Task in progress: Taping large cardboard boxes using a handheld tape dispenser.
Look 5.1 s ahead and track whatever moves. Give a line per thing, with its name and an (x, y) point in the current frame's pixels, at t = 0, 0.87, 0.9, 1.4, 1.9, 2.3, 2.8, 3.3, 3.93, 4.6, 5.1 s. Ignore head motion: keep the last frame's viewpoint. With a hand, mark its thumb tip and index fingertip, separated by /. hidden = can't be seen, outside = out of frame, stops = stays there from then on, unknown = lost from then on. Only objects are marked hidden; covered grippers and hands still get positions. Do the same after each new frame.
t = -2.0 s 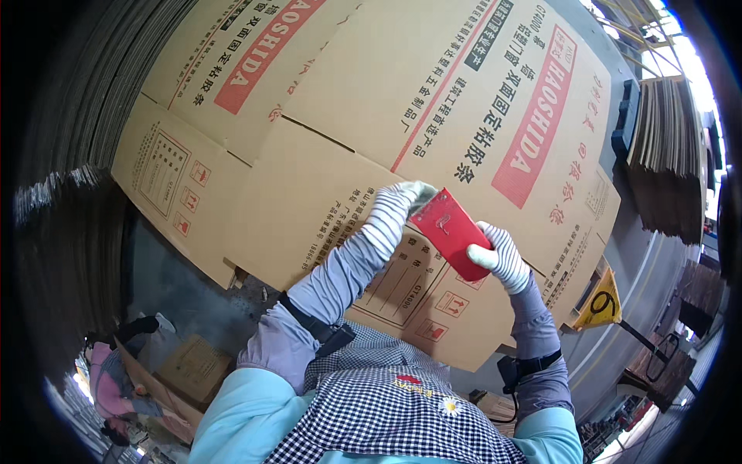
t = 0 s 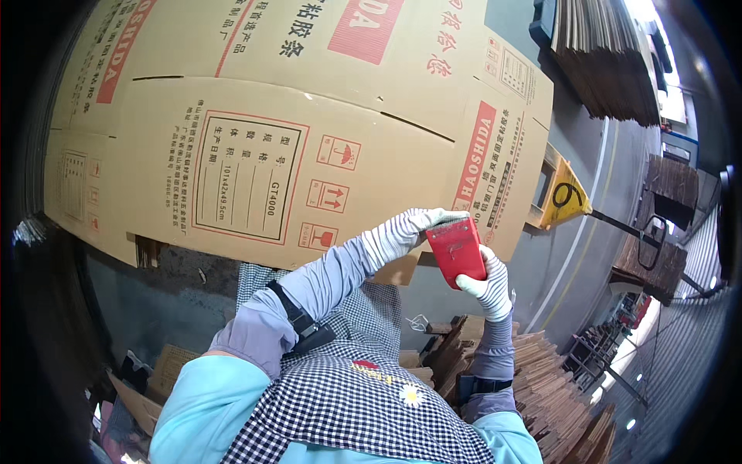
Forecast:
red tape dispenser with tape roll: (456, 251) (311, 263) (311, 263) (416, 277) (450, 273) (483, 228) hidden hidden hidden (381, 207) (400, 282)
flattened HAOSHIDA cardboard box: (296, 81) (308, 102) (312, 102) (301, 112) (309, 119) (315, 107) (314, 80) (181, 58) (124, 123) (168, 94) (131, 128)
left hand: (441, 205)/(466, 217) (204, 218)/(188, 212) (206, 215)/(190, 213) (201, 210)/(208, 211) (171, 222)/(184, 220) (237, 198)/(208, 204) (392, 269)/(385, 257) (251, 212)/(253, 197) (192, 222)/(196, 215) (240, 233)/(252, 235) (155, 254)/(171, 256)
right hand: (458, 278)/(468, 247) (310, 278)/(337, 255) (309, 277)/(337, 255) (407, 278)/(430, 275) (433, 265)/(452, 258) (478, 220)/(487, 227) (488, 248)/(467, 244) (379, 176)/(367, 174) (263, 178)/(264, 183) (357, 195)/(373, 198) (382, 271)/(378, 275)

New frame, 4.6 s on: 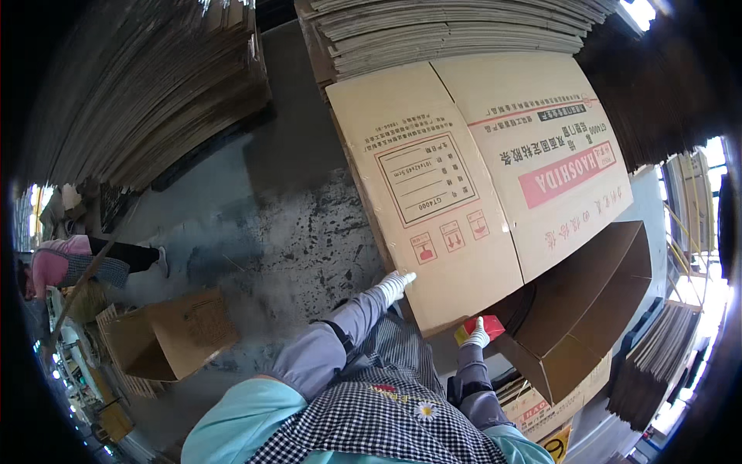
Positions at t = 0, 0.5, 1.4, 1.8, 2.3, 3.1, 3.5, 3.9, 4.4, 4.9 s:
red tape dispenser with tape roll: (480, 331) (442, 375) (400, 317) (367, 332) (374, 378) (368, 394) (337, 423) (421, 384) (467, 388) (554, 384)
flattened HAOSHIDA cardboard box: (499, 168) (473, 171) (474, 129) (453, 65) stops
flattened HAOSHIDA cardboard box: (562, 400) (562, 400) (562, 400) (562, 400) (562, 400) (562, 400) (556, 397) (552, 409) (564, 402) (634, 348)
open cardboard box holding yellow straps: (580, 307) (580, 307) (580, 307) (580, 307) (565, 245) (524, 165) stops
left hand: (411, 269)/(406, 271) (327, 195)/(322, 202) (293, 127)/(270, 126) (418, 226)/(428, 207) (524, 291)/(521, 274) (420, 335)/(420, 329) (433, 335)/(427, 330) (426, 338)/(424, 331) (446, 318)/(434, 318) (510, 341)/(524, 330)
right hand: (478, 314)/(479, 321) (441, 361)/(431, 359) (390, 304)/(392, 322) (371, 335)/(367, 332) (377, 392)/(374, 382) (367, 412)/(361, 399) (342, 439)/(333, 425) (426, 393)/(428, 380) (516, 398)/(519, 406) (523, 373)/(547, 396)

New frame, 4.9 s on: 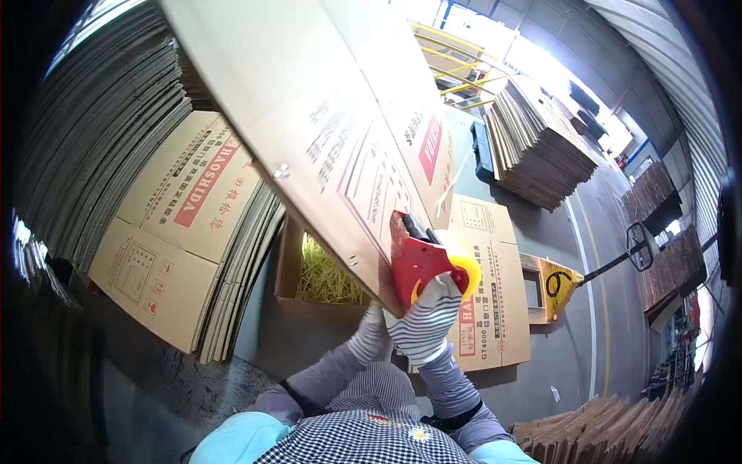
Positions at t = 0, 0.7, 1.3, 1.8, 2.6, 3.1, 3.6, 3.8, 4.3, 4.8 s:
red tape dispenser with tape roll: (427, 261) (400, 323) (429, 364) (460, 353) (383, 281) (378, 267) (447, 279) (453, 259) (468, 320) (459, 322)
flattened HAOSHIDA cardboard box: (348, 128) (337, 207) (341, 204) (334, 221) stops
yellow strap piece: (415, 274) (415, 274) (431, 233) (495, 239) hidden hidden hidden hidden hidden hidden
left hand: (364, 301)/(385, 286) (282, 347)/(288, 360) (406, 262)/(402, 258) (459, 276)/(452, 253) (320, 256)/(327, 256) (278, 246)/(259, 239) (291, 261)/(296, 260) (280, 257)/(286, 256) (410, 292)/(408, 271) (437, 296)/(453, 301)
right hand: (395, 299)/(435, 273) (388, 337)/(403, 326) (416, 376)/(433, 369) (451, 365)/(461, 359) (391, 283)/(395, 279) (372, 261)/(387, 262) (435, 274)/(450, 272) (428, 278)/(433, 271) (475, 311)/(476, 319) (468, 337)/(469, 318)

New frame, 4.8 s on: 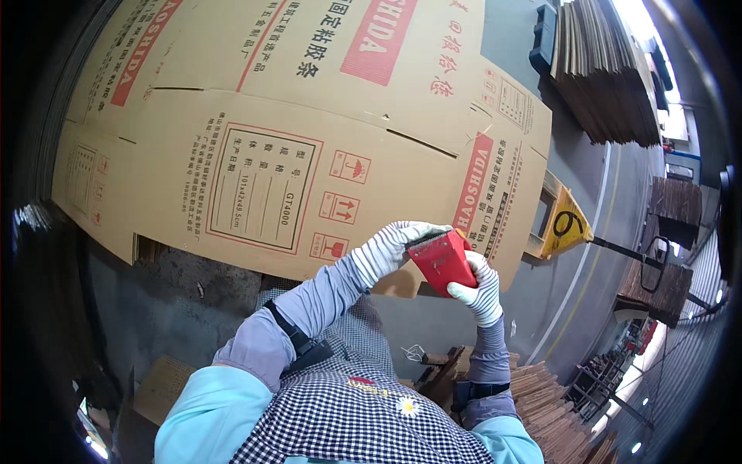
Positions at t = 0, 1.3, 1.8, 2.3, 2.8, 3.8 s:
red tape dispenser with tape roll: (443, 261) (412, 285) (440, 243) (399, 215) (426, 229) hidden
flattened HAOSHIDA cardboard box: (301, 93) (306, 122) (292, 116) (302, 123) (313, 118) (400, 68)
left hand: (426, 221)/(446, 228) (203, 216)/(209, 222) (175, 235)/(178, 237) (189, 214)/(171, 231) (411, 306)/(410, 298) (292, 227)/(301, 212)
right hand: (447, 285)/(458, 256) (404, 289)/(424, 284) (417, 261)/(435, 248) (388, 247)/(401, 217) (408, 249)/(423, 232) (441, 244)/(441, 229)

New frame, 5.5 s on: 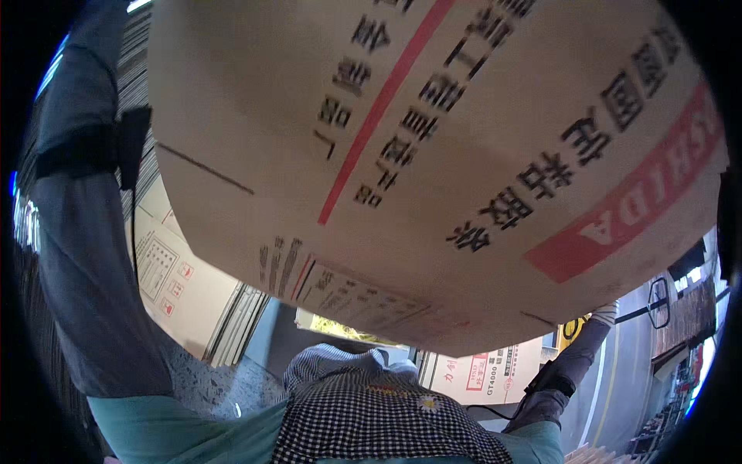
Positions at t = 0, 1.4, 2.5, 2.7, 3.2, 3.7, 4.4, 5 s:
red tape dispenser with tape roll: hidden (400, 313) (444, 332) (479, 343) (468, 318) (513, 384) (455, 392) (377, 415)
flattened HAOSHIDA cardboard box: (429, 174) (373, 283) (373, 283) (373, 283) (373, 283) (373, 283) (373, 283) (391, 301)
right hand: (624, 270)/(614, 267) (413, 331)/(409, 313) (446, 330)/(450, 334) (472, 339)/(487, 338) (453, 334)/(456, 328) (517, 378)/(516, 383) (465, 409)/(465, 388) (375, 421)/(395, 410)

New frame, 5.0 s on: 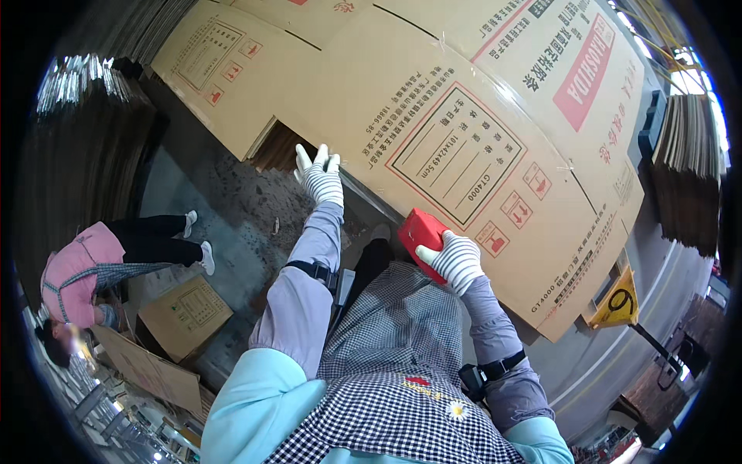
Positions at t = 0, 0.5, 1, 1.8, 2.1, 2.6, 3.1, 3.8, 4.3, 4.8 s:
red tape dispenser with tape roll: (424, 242) (481, 289) (505, 289) (510, 271) (511, 252) hidden hidden (410, 194) (466, 213) (433, 330)
flattened HAOSHIDA cardboard box: (487, 110) (457, 113) (459, 108) (470, 99) (448, 82) (464, 42) outside outside outside outside
open cardboard box holding yellow straps: hidden hidden hidden hidden hidden hidden (504, 85) (504, 85) (475, 74) (439, 41)
left hand: (335, 158)/(320, 145) (314, 141)/(316, 145) (291, 144)/(285, 151) (429, 223)/(430, 218) (418, 231)/(425, 227) (404, 197)/(397, 181) (264, 138)/(274, 135) (252, 185)/(256, 185) (353, 200)/(376, 166) (386, 230)/(392, 230)
right hand: (420, 250)/(445, 244) (477, 290)/(493, 294) (504, 287)/(515, 294) (502, 263)/(497, 267) (518, 241)/(510, 238) (537, 235)/(526, 230) (395, 118)/(396, 122) (410, 194)/(410, 193) (468, 213)/(463, 218) (443, 343)/(435, 331)

